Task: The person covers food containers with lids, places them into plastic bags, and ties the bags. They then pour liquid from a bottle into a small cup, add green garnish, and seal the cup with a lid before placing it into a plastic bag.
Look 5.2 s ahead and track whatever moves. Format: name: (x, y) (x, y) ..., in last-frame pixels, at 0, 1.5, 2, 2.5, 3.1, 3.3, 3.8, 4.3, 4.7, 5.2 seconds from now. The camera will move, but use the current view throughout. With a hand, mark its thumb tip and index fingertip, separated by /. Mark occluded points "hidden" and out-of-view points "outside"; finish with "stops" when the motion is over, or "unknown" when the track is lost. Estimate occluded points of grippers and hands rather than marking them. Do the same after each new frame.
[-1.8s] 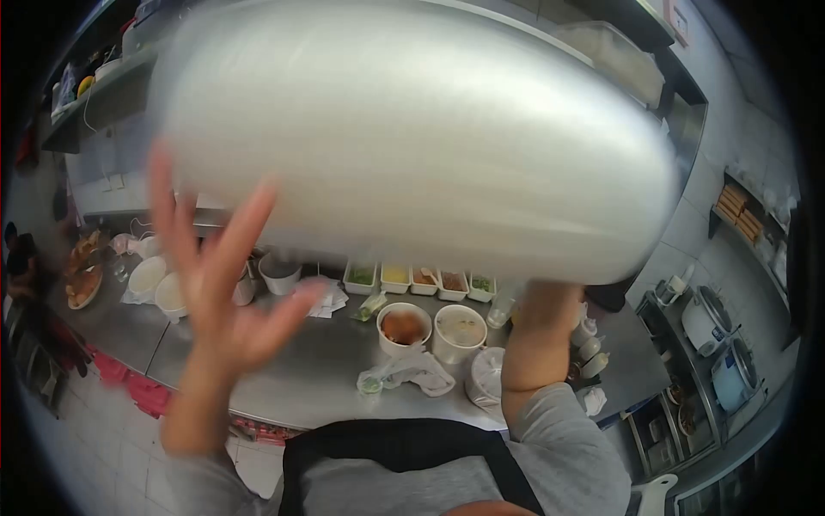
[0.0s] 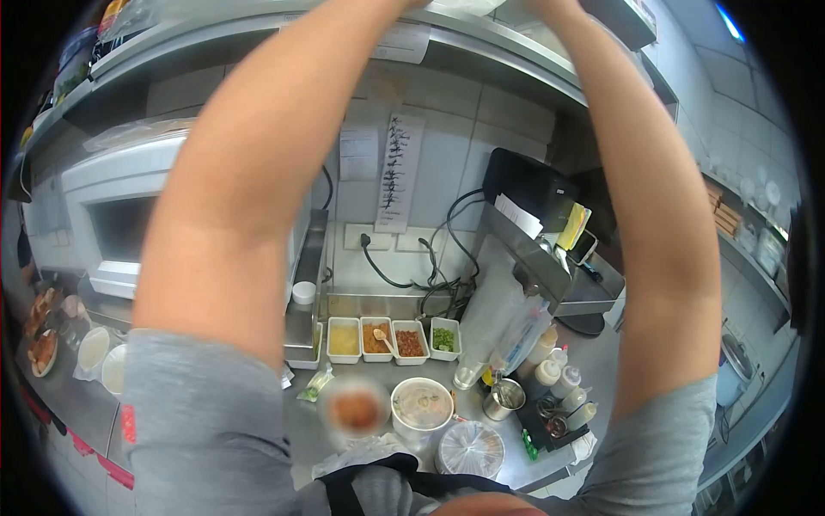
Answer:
wrapped stack of plastic lids: (470, 5) hidden outside outside outside outside outside hidden hidden hidden

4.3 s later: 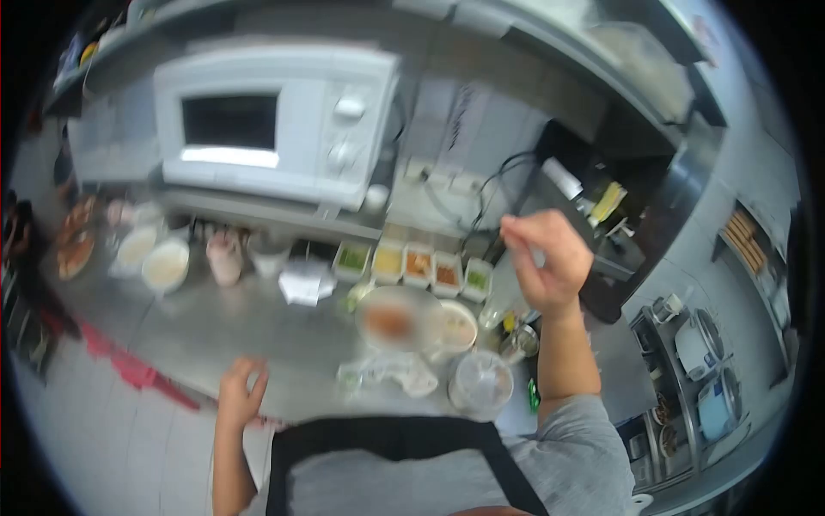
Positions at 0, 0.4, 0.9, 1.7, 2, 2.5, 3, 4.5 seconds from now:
clear plastic sleeve of small cups: (360, 377) (360, 377) (364, 365) (368, 367) (369, 367) (416, 378) (373, 363) (388, 366)
left hand: (265, 375)/(261, 365) (347, 400)/(326, 345) (369, 379)/(361, 363) (357, 374)/(358, 368) (355, 368)/(356, 360) (417, 369)/(420, 364) (367, 348)/(366, 343) (387, 371)/(389, 366)
right hand: (513, 232)/(512, 222) (404, 360)/(405, 310) (369, 356)/(365, 348) (372, 377)/(377, 369) (373, 361)/(383, 366) (381, 359)/(378, 361) (383, 351)/(386, 340) (392, 374)/(407, 345)

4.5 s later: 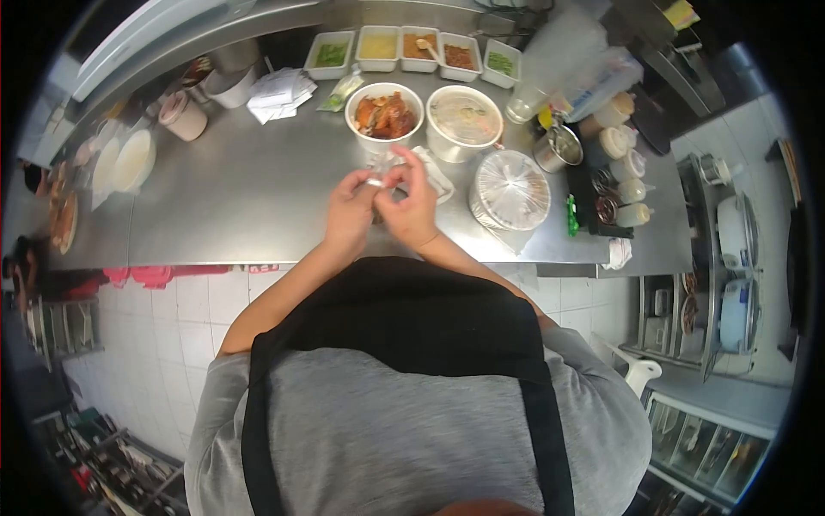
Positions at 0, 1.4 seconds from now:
clear plastic sleeve of small cups: (379, 177) (559, 178)
left hand: (376, 185)/(380, 177) (552, 191)/(545, 138)
right hand: (380, 189)/(396, 147) (583, 167)/(587, 171)

